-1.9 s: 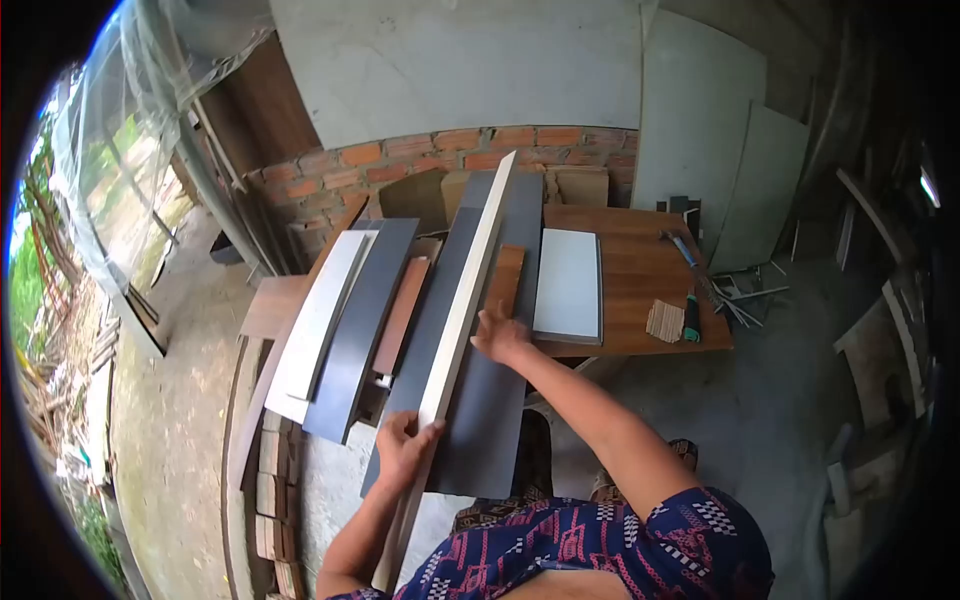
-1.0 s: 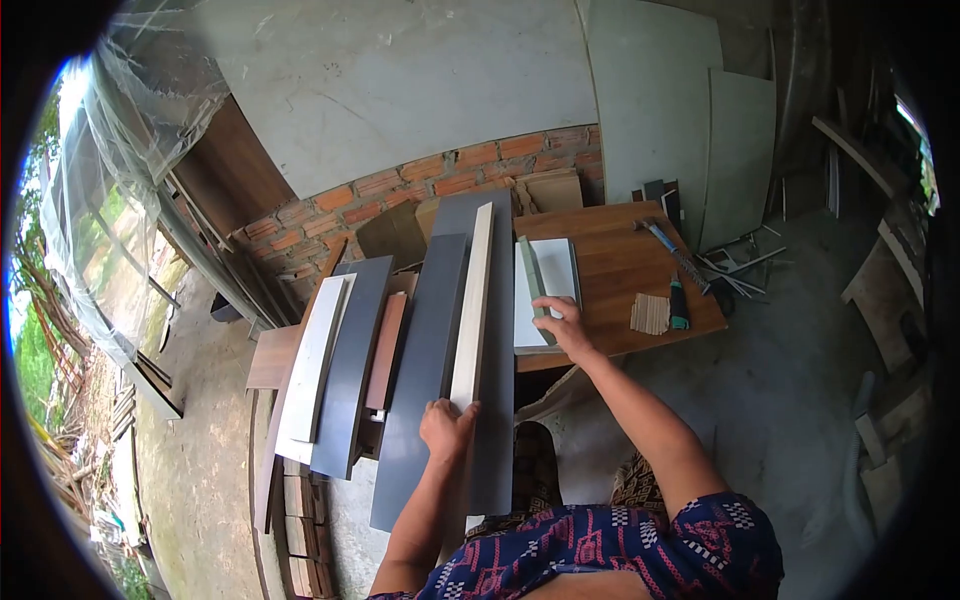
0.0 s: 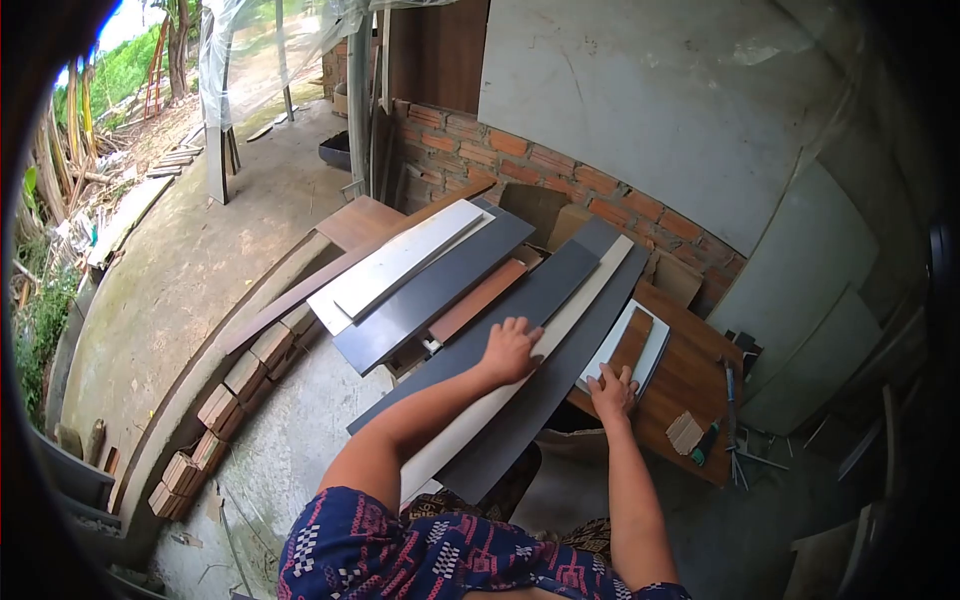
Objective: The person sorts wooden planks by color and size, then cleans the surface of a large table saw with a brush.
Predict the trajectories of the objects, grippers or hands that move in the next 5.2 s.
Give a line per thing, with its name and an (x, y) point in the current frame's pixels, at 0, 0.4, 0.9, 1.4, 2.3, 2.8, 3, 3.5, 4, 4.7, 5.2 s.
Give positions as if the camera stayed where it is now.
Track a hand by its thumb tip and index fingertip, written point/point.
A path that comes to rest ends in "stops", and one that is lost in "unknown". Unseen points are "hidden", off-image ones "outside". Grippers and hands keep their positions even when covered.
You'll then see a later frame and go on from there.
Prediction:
short brown plank: (630, 346) (641, 352) (674, 379) stops
narrow white plank: (408, 258) (415, 252) (422, 249) (516, 279) (590, 327) (584, 333) stops
dark gray plank: (435, 288) (435, 288) (435, 288) (435, 288) (435, 288) (435, 288) (435, 288) (435, 288) (434, 292) (477, 317) (512, 320)
left hand: (536, 357)/(540, 333) (390, 302)/(360, 262) (396, 301)/(367, 285) (491, 335)/(465, 337) (584, 384)/(575, 361) (578, 367)/(568, 338) (499, 340)/(489, 303) (347, 341)/(338, 346) (364, 345)/(366, 345) (405, 380)/(411, 379) (435, 374)/(439, 375)
right hand: (590, 382)/(604, 365) (608, 392)/(620, 373) (648, 415)/(660, 399) (626, 448)/(640, 433) (600, 541)/(612, 535) (596, 538)/(607, 532) (596, 538)/(607, 533) (585, 534)/(597, 526) (589, 538)/(599, 532) stops

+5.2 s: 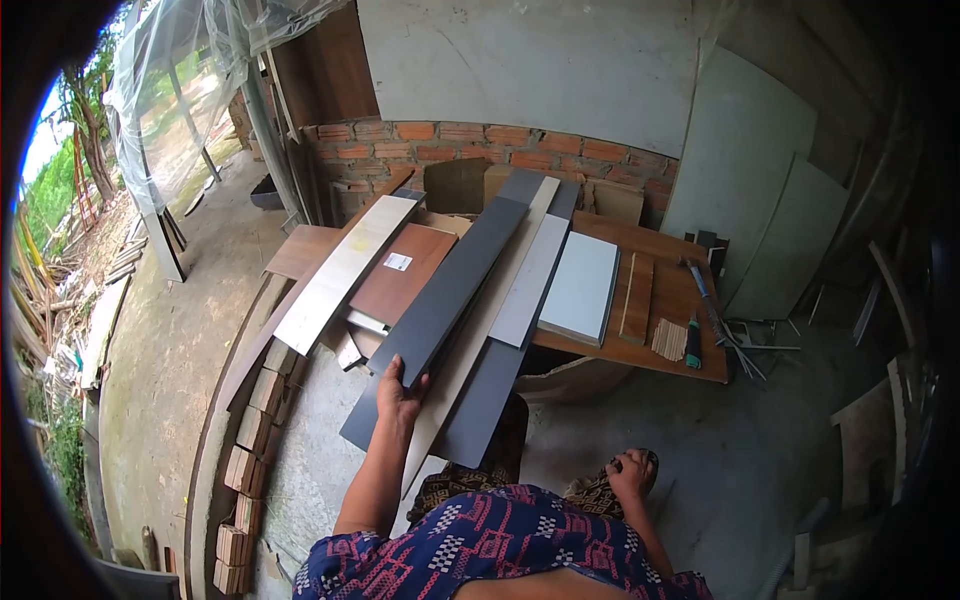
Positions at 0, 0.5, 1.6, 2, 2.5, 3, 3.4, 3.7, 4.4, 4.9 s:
wide cream plank: (343, 271) (343, 271) (347, 269) (351, 265) (365, 267) (457, 277) (507, 308) (522, 324) (503, 293) (521, 293)
left hand: (395, 356)/(400, 356) (356, 354)/(359, 366) (308, 344)/(315, 347) (319, 334)/(326, 336) (327, 331)/(336, 330) (396, 350)/(404, 352) (453, 379)/(458, 368) (467, 390)/(474, 373) (464, 363)/(467, 355) (494, 358)/(498, 357)

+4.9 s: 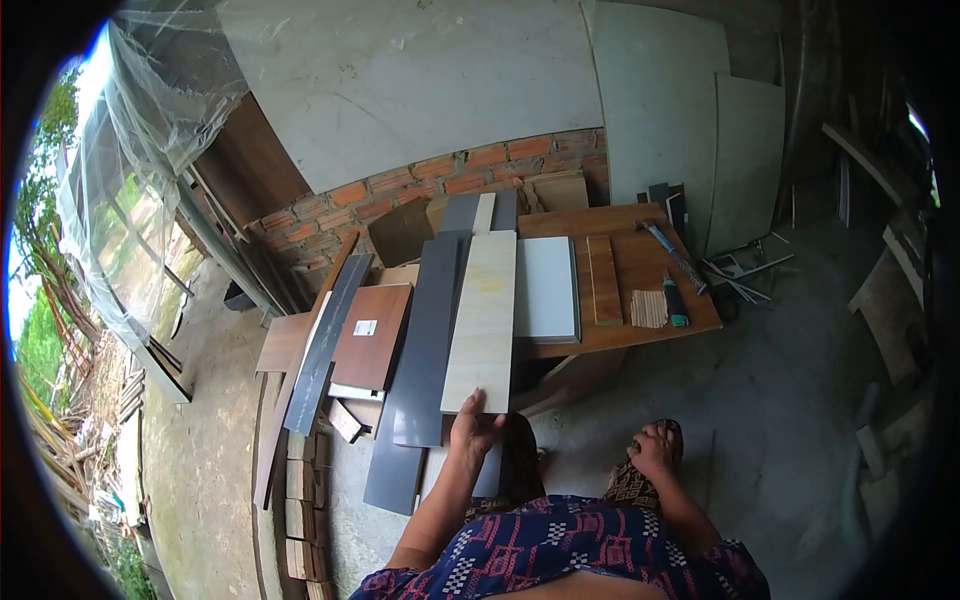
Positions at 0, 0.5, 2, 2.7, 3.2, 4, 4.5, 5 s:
dark marbled plank: (324, 340) (324, 340) (324, 340) (327, 336) (328, 321) (443, 311) (482, 324) (483, 314)
left hand: (475, 390)/(480, 388) (466, 409)/(475, 409) (319, 427)/(282, 413) (319, 421)/(284, 395) (305, 394)/(298, 383) (420, 411)/(412, 387) (478, 425)/(444, 396) (498, 405)/(457, 380)

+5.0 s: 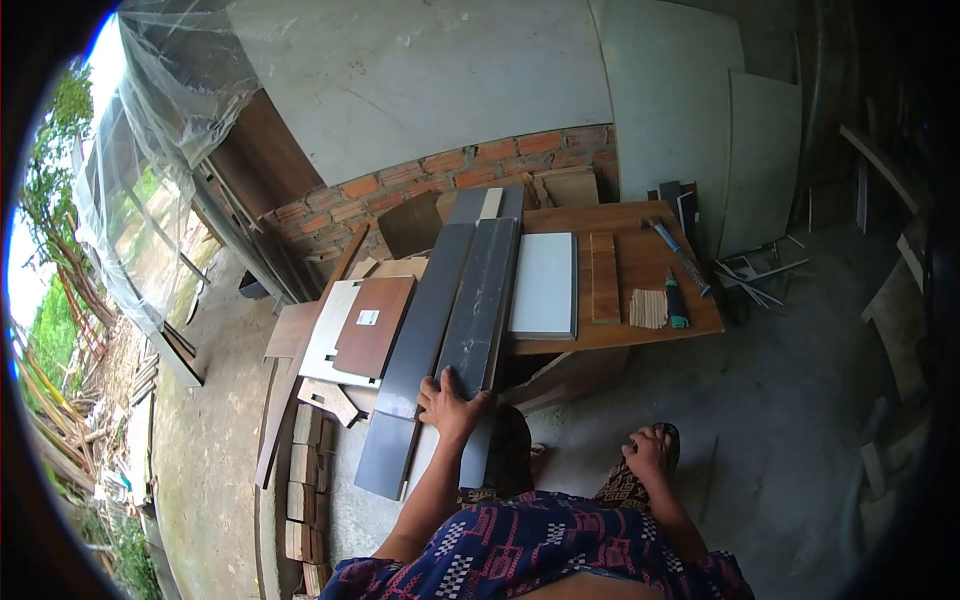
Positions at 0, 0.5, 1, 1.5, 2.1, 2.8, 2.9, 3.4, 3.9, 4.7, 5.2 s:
left hand: (486, 397)/(447, 371) (408, 384)/(387, 374) (346, 365)/(333, 371) (352, 356)/(347, 369) (396, 356)/(354, 337) (489, 398)/(476, 350) (486, 399)/(478, 349) (513, 405)/(513, 351) (513, 412)/(515, 369) (571, 427)/(574, 388) (539, 416)/(538, 420)
right hand: (626, 448)/(634, 437) (622, 449)/(628, 439) (621, 454)/(627, 444) (626, 456)/(632, 447) (629, 456)/(635, 447) (626, 455)/(633, 447) (630, 456)/(636, 448) (632, 454)/(639, 447) (693, 435)/(711, 428) (677, 467)/(690, 459) (659, 456)/(674, 445)

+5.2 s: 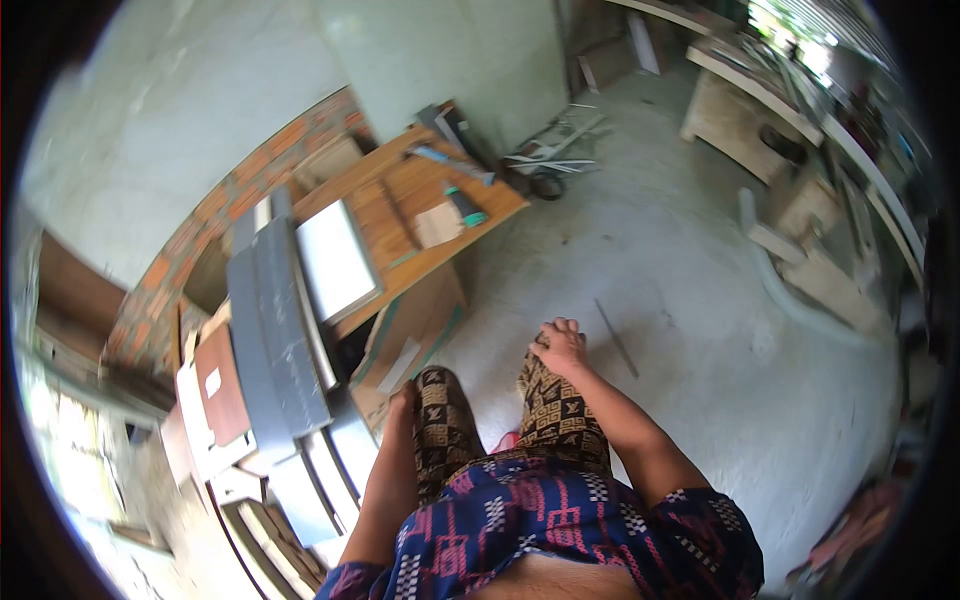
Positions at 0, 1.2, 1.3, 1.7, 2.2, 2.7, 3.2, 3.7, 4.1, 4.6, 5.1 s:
corrugated cardboard scrap: (438, 225) (438, 225) (438, 225) (438, 225) (438, 225) (440, 221) (445, 222) (412, 206) (505, 73) (628, 19) (758, 50)
left hand: (406, 381)/(411, 385) (343, 260)/(317, 246) (344, 259)/(318, 245) (349, 253)/(319, 247) (346, 245)/(318, 242) (354, 260)/(318, 241) stops
right hand: (534, 348)/(544, 330) (384, 250)/(386, 216) (383, 248)/(386, 214) (387, 239)/(390, 211) (387, 239)/(388, 210) (419, 245)/(418, 211) (428, 225)/(426, 213) (413, 184)/(415, 187) (507, 50)/(506, 49) outside (758, 41)/(762, 44)

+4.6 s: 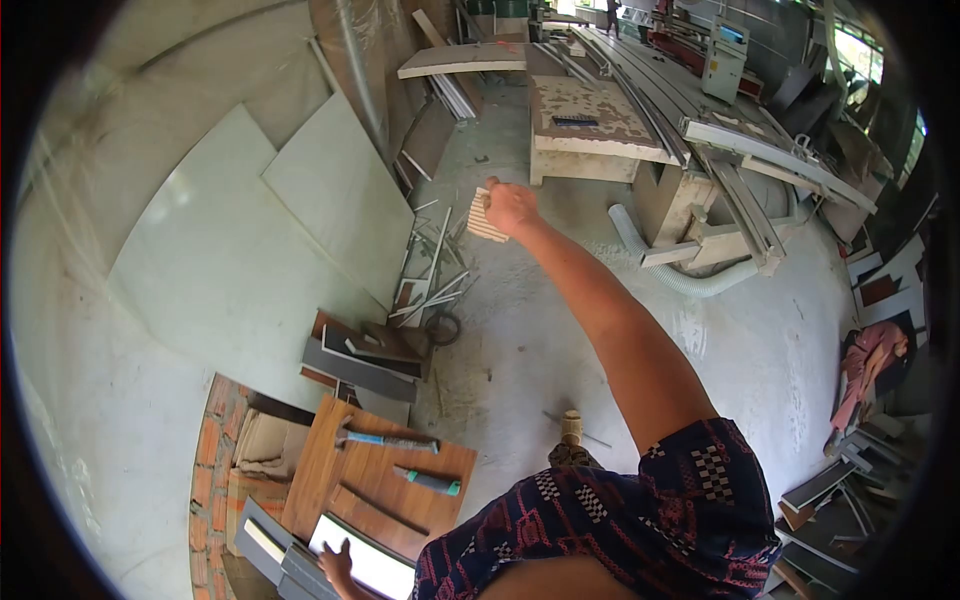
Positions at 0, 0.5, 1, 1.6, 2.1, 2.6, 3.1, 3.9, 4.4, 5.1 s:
corrugated cardboard scrap: (487, 214) (619, 128) (615, 142) (642, 121) (633, 134) (608, 144) (631, 133) (631, 118) (622, 128) (588, 88)
left hand: (350, 541)/(325, 542) (457, 392)/(428, 389) (448, 235)/(442, 226) (566, 24)/(555, 18) (565, 91)/(562, 73) (568, 123)/(558, 108) (569, 119)/(558, 107) (567, 116)/(554, 104) (546, 100)/(533, 96) (408, 218)/(395, 228)
right hand: (495, 202)/(493, 191) (624, 129)/(627, 127) (616, 139)/(618, 140) (640, 120)/(643, 113) (629, 128)/(633, 122) (611, 134)/(610, 137) (632, 126)/(632, 124) (629, 107)/(629, 102) (621, 127)/(620, 120) (582, 83)/(584, 84)

